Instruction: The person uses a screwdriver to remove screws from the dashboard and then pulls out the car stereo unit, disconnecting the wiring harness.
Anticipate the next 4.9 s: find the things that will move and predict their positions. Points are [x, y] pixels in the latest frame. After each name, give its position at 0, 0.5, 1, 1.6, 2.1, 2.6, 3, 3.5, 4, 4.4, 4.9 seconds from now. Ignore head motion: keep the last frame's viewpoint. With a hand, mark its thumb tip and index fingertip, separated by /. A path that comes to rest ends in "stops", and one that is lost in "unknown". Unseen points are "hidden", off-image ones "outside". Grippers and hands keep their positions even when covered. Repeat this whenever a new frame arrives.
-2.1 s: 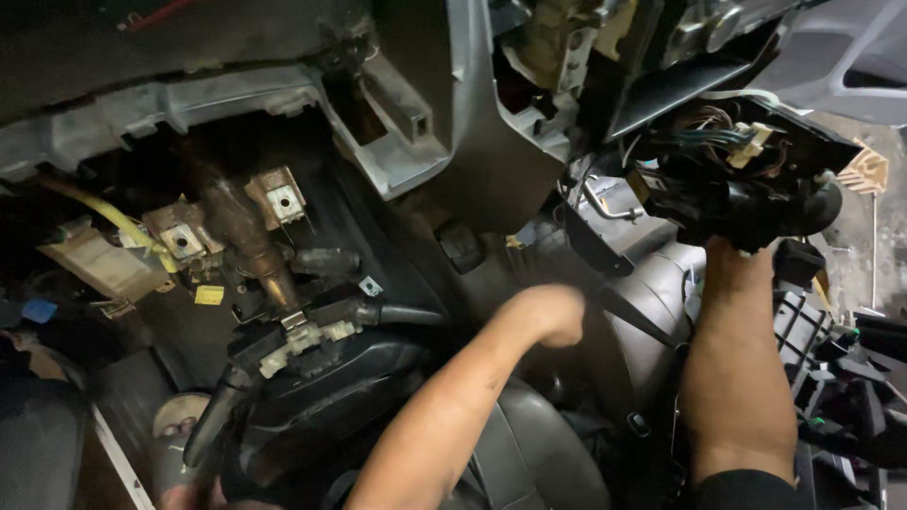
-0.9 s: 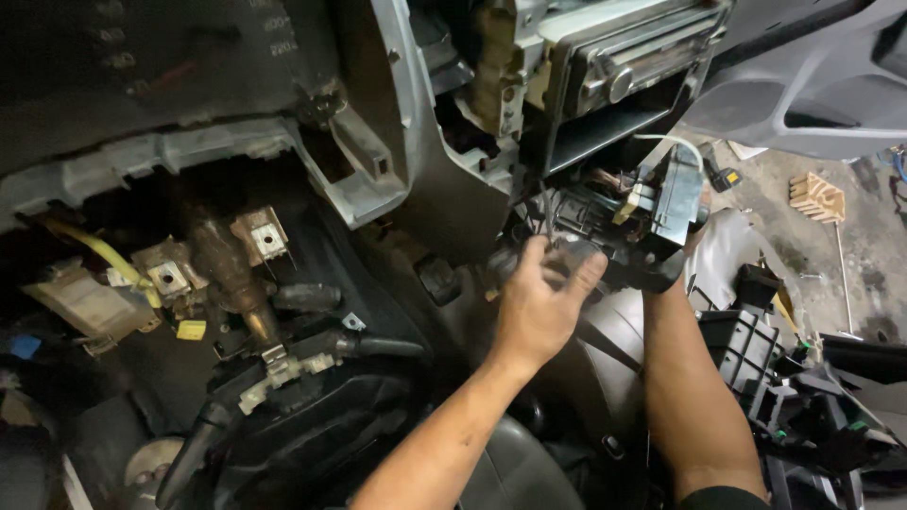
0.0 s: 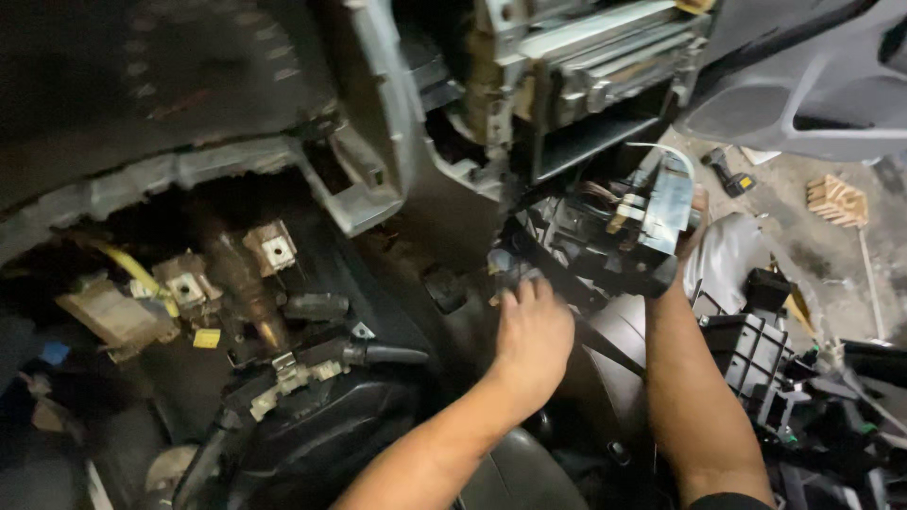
black climate control panel with knobs and wiring: [607, 238] [627, 230] [629, 222] [622, 224] [622, 222] [617, 223] [612, 225] [610, 229] [611, 225] [611, 228] [620, 221]
left hand: [551, 322]/[545, 302] [555, 272]/[557, 249] [577, 249]/[575, 257] [560, 236]/[554, 246] [568, 231]/[554, 244] [552, 253]/[551, 248] [540, 242]/[530, 239] [545, 228]/[539, 230] [540, 236]/[534, 235] [544, 243]/[538, 243] [641, 298]/[573, 210]
right hand: [688, 194]/[674, 185] [685, 183]/[668, 177] [679, 186]/[661, 186] [690, 192]/[670, 191] [688, 192]/[665, 194] [688, 194]/[663, 197] [683, 186]/[661, 199] [684, 188]/[660, 194] [690, 190]/[665, 195] [683, 192]/[659, 197] [673, 199]/[650, 204]

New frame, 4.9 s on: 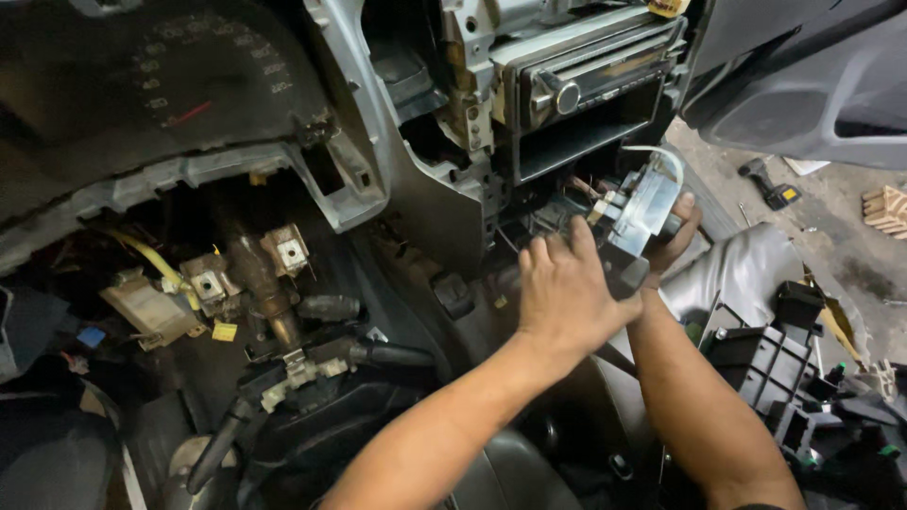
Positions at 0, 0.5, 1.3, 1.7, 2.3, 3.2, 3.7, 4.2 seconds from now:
black climate control panel with knobs and wiring: [624, 227] [606, 228] [608, 236] [620, 242] [626, 252] [625, 249] [642, 268] [653, 281]
left hand: [641, 303]/[570, 215] [615, 308]/[534, 207] [562, 275]/[537, 267] [545, 266]/[550, 254] [562, 276]/[563, 265] [603, 323]/[563, 246] [585, 330]/[567, 251] [584, 333]/[572, 252]
right hand: [683, 205]/[661, 211] [679, 198]/[666, 206] [684, 198]/[670, 208] [695, 207]/[680, 213] [644, 229]/[619, 238] [725, 202]/[670, 191] [722, 221]/[684, 216] [746, 235]/[712, 232]

